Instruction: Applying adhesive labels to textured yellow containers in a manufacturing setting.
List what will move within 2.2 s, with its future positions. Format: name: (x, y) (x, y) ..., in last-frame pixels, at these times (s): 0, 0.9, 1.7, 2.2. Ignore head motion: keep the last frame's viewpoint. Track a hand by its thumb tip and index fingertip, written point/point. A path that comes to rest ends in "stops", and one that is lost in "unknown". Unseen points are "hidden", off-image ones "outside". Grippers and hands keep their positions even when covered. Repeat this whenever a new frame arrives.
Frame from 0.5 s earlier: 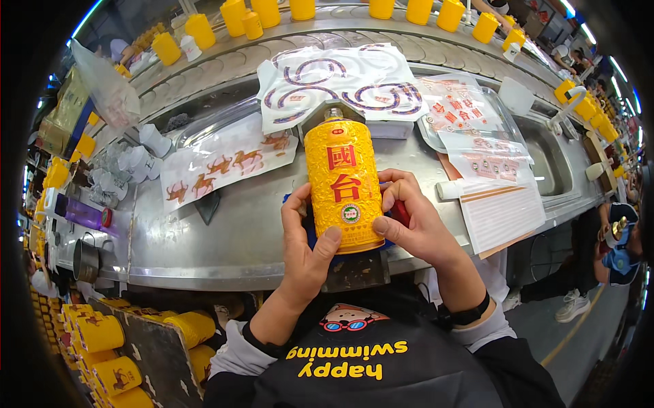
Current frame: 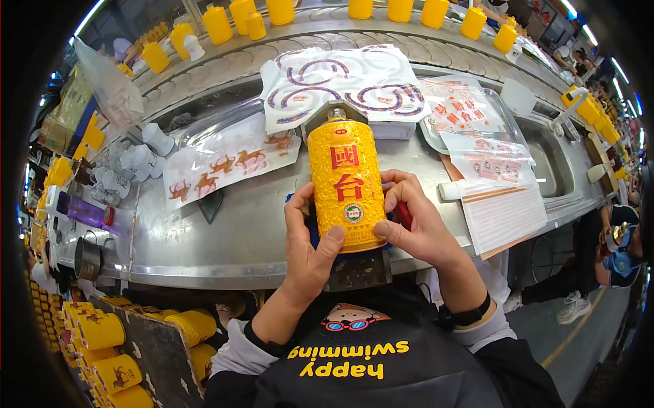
red scraper tool: (403, 214) (405, 217) (419, 228) (362, 281)
small translucent label backing film: (359, 235) (357, 234) (352, 235) (301, 203)
left hand: (341, 226)/(315, 187) (342, 226)/(314, 186) (353, 254)/(375, 238) (345, 247)/(316, 200)
right hand: (375, 230)/(386, 207) (393, 224)/(399, 206) (405, 233)/(409, 216) (378, 283)/(367, 280)

